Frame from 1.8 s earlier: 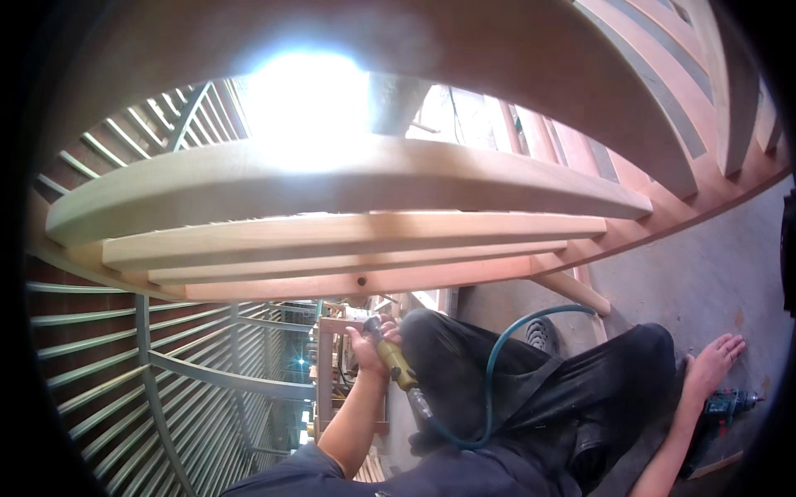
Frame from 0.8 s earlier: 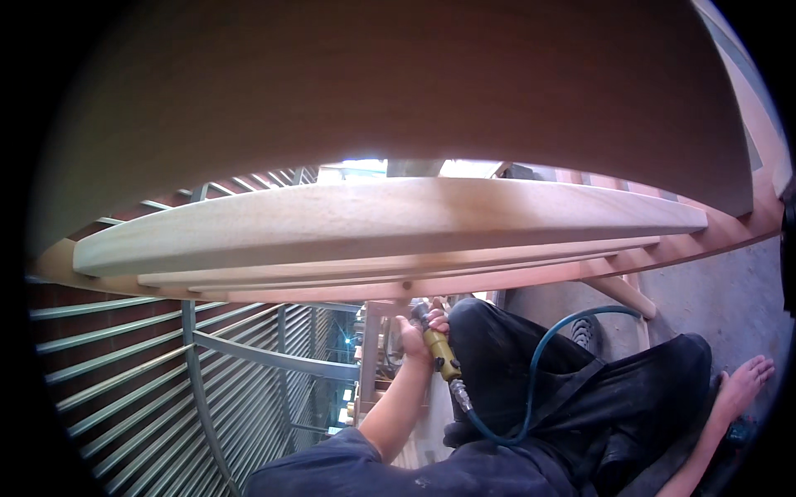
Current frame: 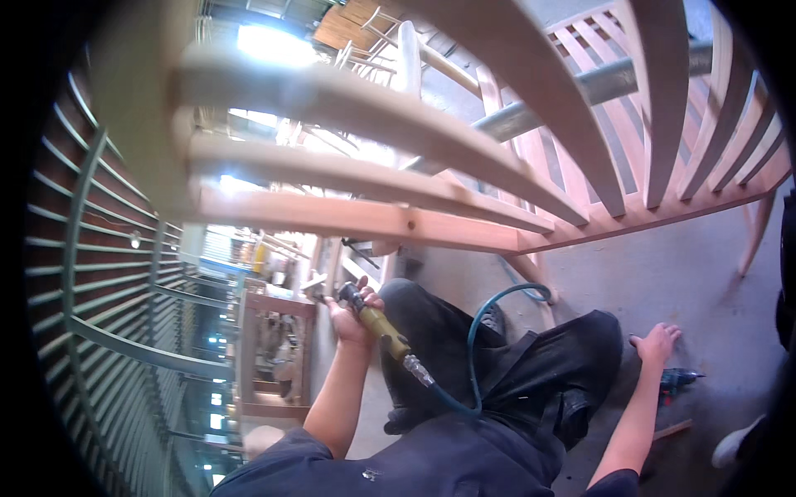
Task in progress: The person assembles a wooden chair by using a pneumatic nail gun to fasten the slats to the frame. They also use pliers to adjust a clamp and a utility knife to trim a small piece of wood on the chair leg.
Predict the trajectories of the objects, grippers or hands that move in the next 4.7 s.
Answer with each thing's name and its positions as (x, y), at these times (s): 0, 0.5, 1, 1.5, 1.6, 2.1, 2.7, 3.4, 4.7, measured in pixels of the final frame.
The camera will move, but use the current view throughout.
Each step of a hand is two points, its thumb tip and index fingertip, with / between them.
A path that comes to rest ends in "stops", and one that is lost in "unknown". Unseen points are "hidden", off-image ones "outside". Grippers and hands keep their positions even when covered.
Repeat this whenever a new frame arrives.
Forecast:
yellow pneumatic angle drill: (381, 329) (397, 350) (352, 337) (325, 334) (324, 337) (345, 320) (349, 361) (357, 412) (339, 392)
left hand: (323, 296)/(363, 278) (328, 323)/(362, 305) (326, 297)/(329, 303) (315, 295)/(312, 306) (313, 296)/(311, 306) (335, 281)/(329, 294) (325, 315)/(325, 325) (316, 371)/(324, 378) (313, 377)/(334, 381)
right hand: (638, 341)/(668, 327) (594, 339)/(603, 327) (596, 482)/(611, 483) (595, 483)/(616, 486) (595, 486)/(615, 486) outside (636, 433)/(663, 433) (668, 392)/(698, 389) (673, 403)/(679, 403)

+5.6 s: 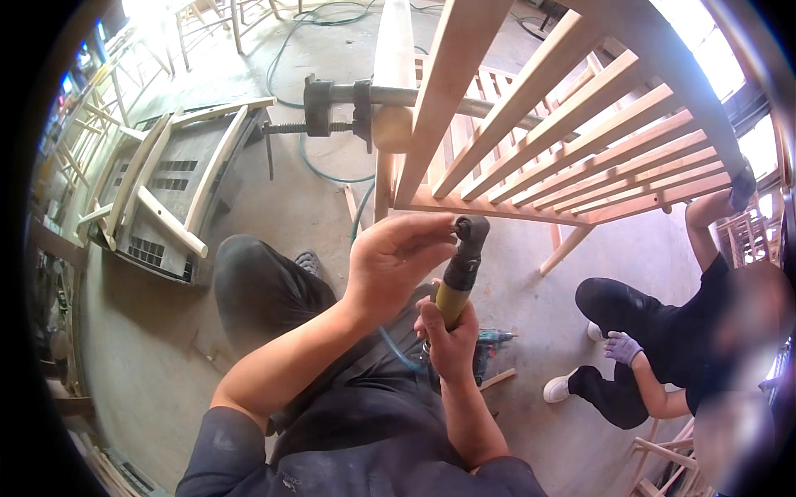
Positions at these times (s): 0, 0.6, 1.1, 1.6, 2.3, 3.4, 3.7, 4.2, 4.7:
yellow pneumatic angle drill: (455, 286) (463, 293) (435, 290) (448, 306) (440, 323) (446, 297) (402, 257) (395, 279) hidden
orange-handled pliers: (484, 425) (484, 425) (484, 425) (479, 426) (467, 381) (468, 362) (475, 390) (492, 370) (492, 356)
small metal drill bit: hidden hidden (489, 272) (486, 330) (469, 342) (465, 320) hidden hidden hidden
left hand: (447, 249)/(448, 227) (438, 243)/(440, 228) (485, 290)/(476, 278) (471, 333)/(457, 306) (454, 345)/(443, 314) (443, 308)/(437, 297) (410, 274)/(407, 265) (390, 288)/(389, 279) (422, 266)/(420, 267)
right hand: (426, 305)/(434, 290) (455, 315)/(432, 299) (471, 406)/(481, 411) (463, 430)/(469, 426) (463, 410)/(448, 381) (459, 392)/(450, 370) (468, 413)/(465, 397) (479, 402)/(475, 378) (478, 391)/(473, 365)

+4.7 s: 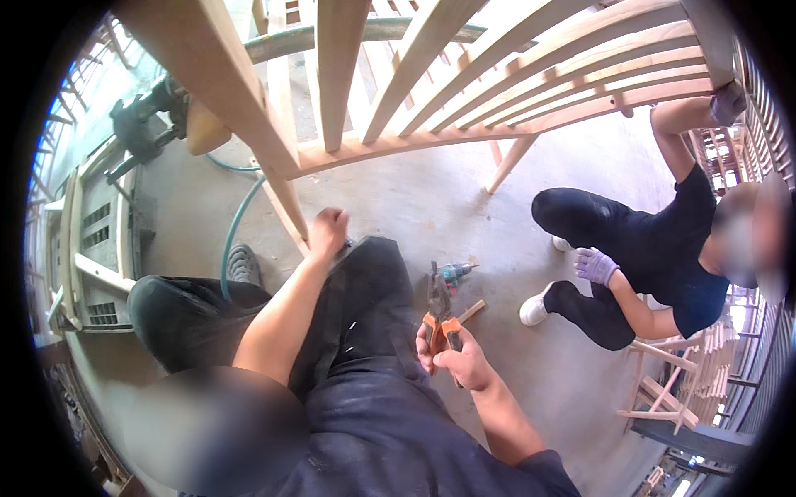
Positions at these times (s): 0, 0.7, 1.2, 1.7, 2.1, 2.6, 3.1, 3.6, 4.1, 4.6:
orange-handled pliers: (440, 319) (438, 331) (421, 372) hidden hidden hidden hidden hidden hidden hidden
small metal drill bit: hidden (401, 246) (359, 250) (291, 175) (263, 109) stops
left hand: (348, 222)/(347, 223) (380, 248)/(399, 246) (351, 253)/(358, 247) (261, 202)/(259, 194) (191, 187)/(185, 181) (196, 190)/(188, 181) (194, 188)/(185, 182) (204, 170)/(173, 127) (217, 170)/(190, 125) (255, 145)/(211, 96)
right hand: (435, 359)/(423, 332) (430, 349)/(435, 334) (412, 292)/(412, 281) (310, 174)/(301, 170) (279, 107)/(269, 105) (273, 113)/(271, 104) (274, 114)/(273, 108) (273, 108)/(271, 110) (280, 107)/(270, 110) (277, 103)/(274, 109)

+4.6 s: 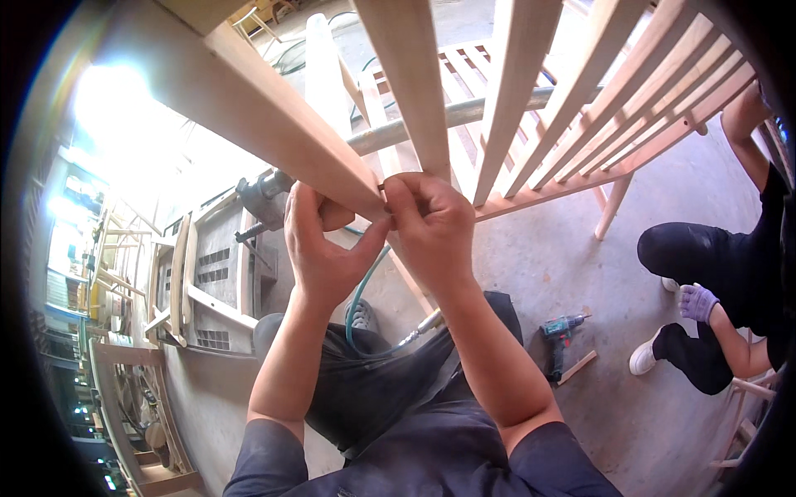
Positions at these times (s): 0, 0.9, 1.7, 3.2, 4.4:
orange-handled pliers: hidden hidden (527, 391) (418, 225) (438, 238)
left hand: (376, 219)/(332, 180) (349, 159)/(300, 150) (396, 169)/(353, 152) (406, 208)/(346, 160) (414, 220)/(338, 156)
right hand: (390, 184)/(389, 188) (529, 369)/(530, 360) (519, 412)/(532, 406) (421, 248)/(418, 211) (430, 302)/(432, 271)

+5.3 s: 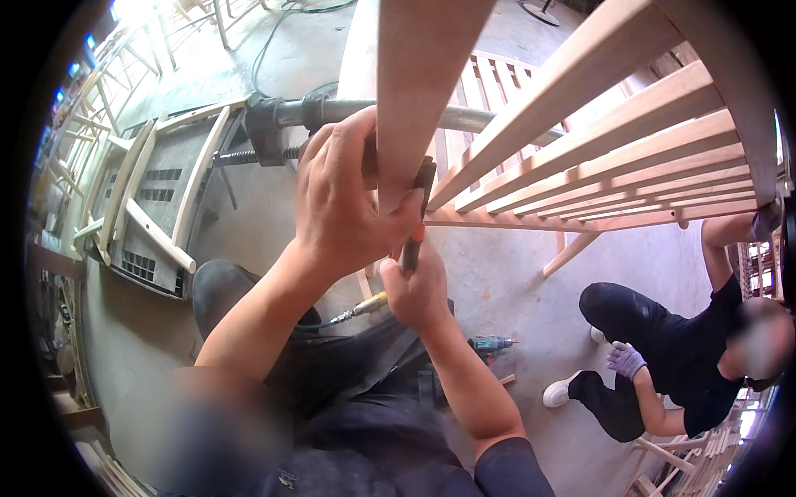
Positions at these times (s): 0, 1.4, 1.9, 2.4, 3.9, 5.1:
orange-handled pliers: (417, 224) (425, 228) (422, 227) (418, 215) (468, 295) (460, 338)
left hand: (407, 191)/(390, 119) (404, 181)/(383, 136) (404, 174)/(383, 140) (397, 191)/(380, 145) (383, 171)/(427, 139) (381, 171)/(392, 113)
right hand: (394, 262)/(398, 218) (411, 271)/(429, 212) (410, 272)/(424, 213) (412, 238)/(419, 197) (460, 320)/(467, 311) (423, 173)/(423, 165)

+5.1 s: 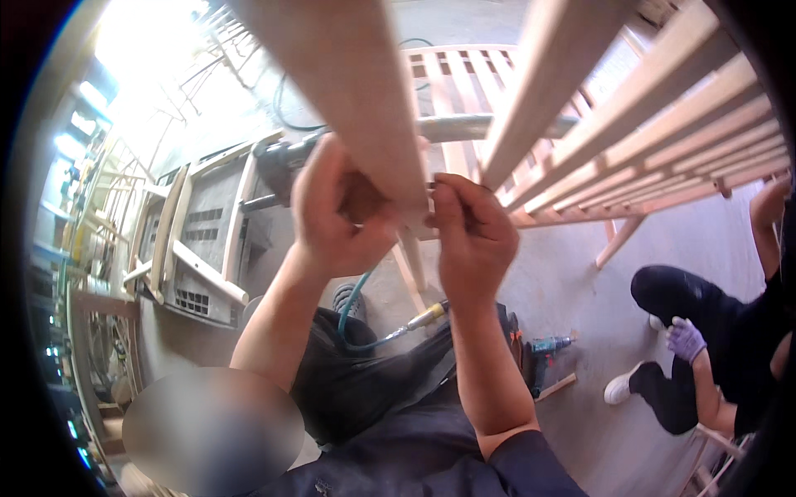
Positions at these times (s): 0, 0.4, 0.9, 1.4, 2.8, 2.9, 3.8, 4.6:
small metal drill bit: (430, 185) hidden hidden hidden (465, 198) (461, 210) (586, 106) (576, 95)
metal pipe clamp with screw handle: (279, 168) (279, 168) (279, 168) (279, 168) (308, 152) (309, 152) (293, 166) (340, 132)
left hand: (394, 199)/(390, 140) (411, 213)/(403, 136) (371, 219)/(315, 116) (354, 214)/(278, 106) (250, 177)/(282, 207) (251, 180)/(277, 207) (229, 207)/(231, 200) (295, 142)/(295, 142)
right hand: (441, 191)/(441, 183) (454, 184)/(446, 185) (458, 177)/(447, 182) (463, 172)/(451, 187) (494, 193)/(483, 186) (496, 204)/(486, 192) (620, 109)/(580, 84) (611, 106)/(557, 80)

